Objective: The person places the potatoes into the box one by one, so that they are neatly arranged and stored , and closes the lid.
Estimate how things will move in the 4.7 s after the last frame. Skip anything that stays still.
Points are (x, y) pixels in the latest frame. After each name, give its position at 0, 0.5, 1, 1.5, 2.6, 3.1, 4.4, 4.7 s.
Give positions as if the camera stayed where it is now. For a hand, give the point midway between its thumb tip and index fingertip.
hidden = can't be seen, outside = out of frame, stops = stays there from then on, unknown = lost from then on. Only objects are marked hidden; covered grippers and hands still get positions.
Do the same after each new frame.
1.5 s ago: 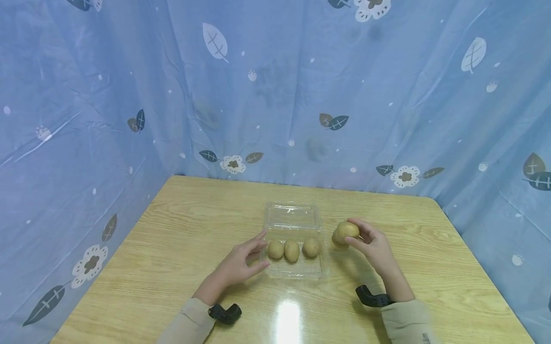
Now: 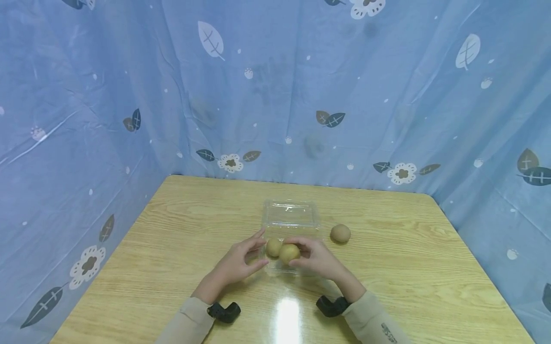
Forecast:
yellow oval potato: (289, 253) (285, 257) (281, 260) stops
right hand: (287, 254) (282, 259) (280, 261) (280, 262) (289, 247) (320, 230) (349, 228) (346, 229)

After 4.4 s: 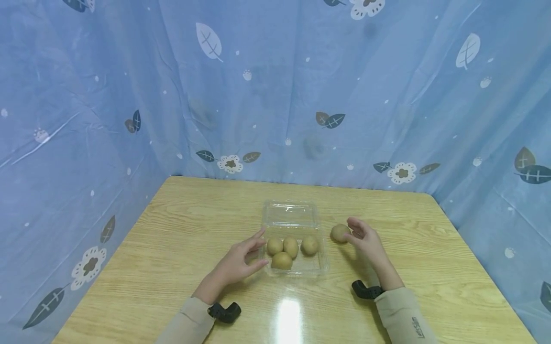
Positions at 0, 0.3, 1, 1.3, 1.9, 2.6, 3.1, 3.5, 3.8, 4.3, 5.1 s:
brownish round potato: (340, 233) (340, 233) (340, 234) (340, 234) (338, 229) (323, 236) (316, 242) (311, 248) (310, 249) (307, 255) (306, 258)
right hand: (349, 228) (346, 228) (342, 230) (342, 231) (339, 227) (324, 235) (315, 240) (311, 247) (310, 250) (306, 256) (305, 259)

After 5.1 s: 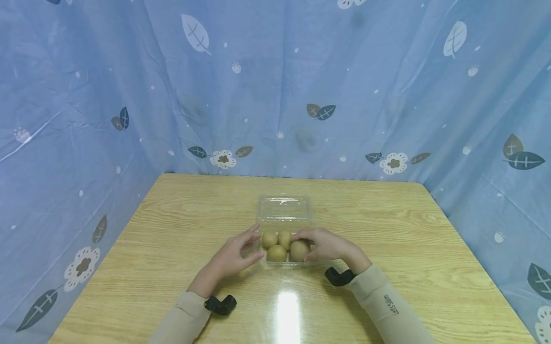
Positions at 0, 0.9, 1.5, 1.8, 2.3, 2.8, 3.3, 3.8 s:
right hand: (299, 252) (297, 249) (309, 229) (318, 218) (322, 214) (318, 212) (315, 211) (315, 207)

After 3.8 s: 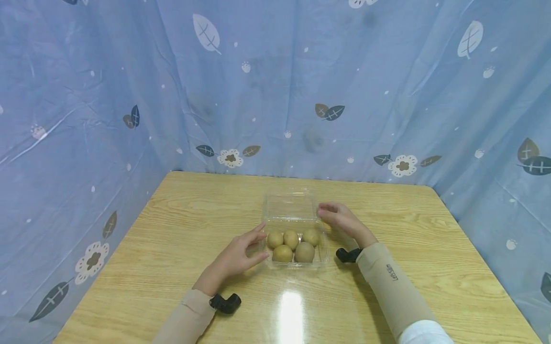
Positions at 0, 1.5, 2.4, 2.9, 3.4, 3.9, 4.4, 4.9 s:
clear plastic box's hinged lid: (291, 205) (293, 196) (295, 198) (296, 205) (295, 214) (295, 222) (294, 230) (294, 235)
left hand: (269, 244) (269, 243) (268, 246) (269, 245) (268, 246) (267, 240) (262, 234) (259, 231)
right hand: (321, 209) (326, 207) (329, 213) (330, 218) (332, 223) (332, 226) (333, 230) (331, 233)

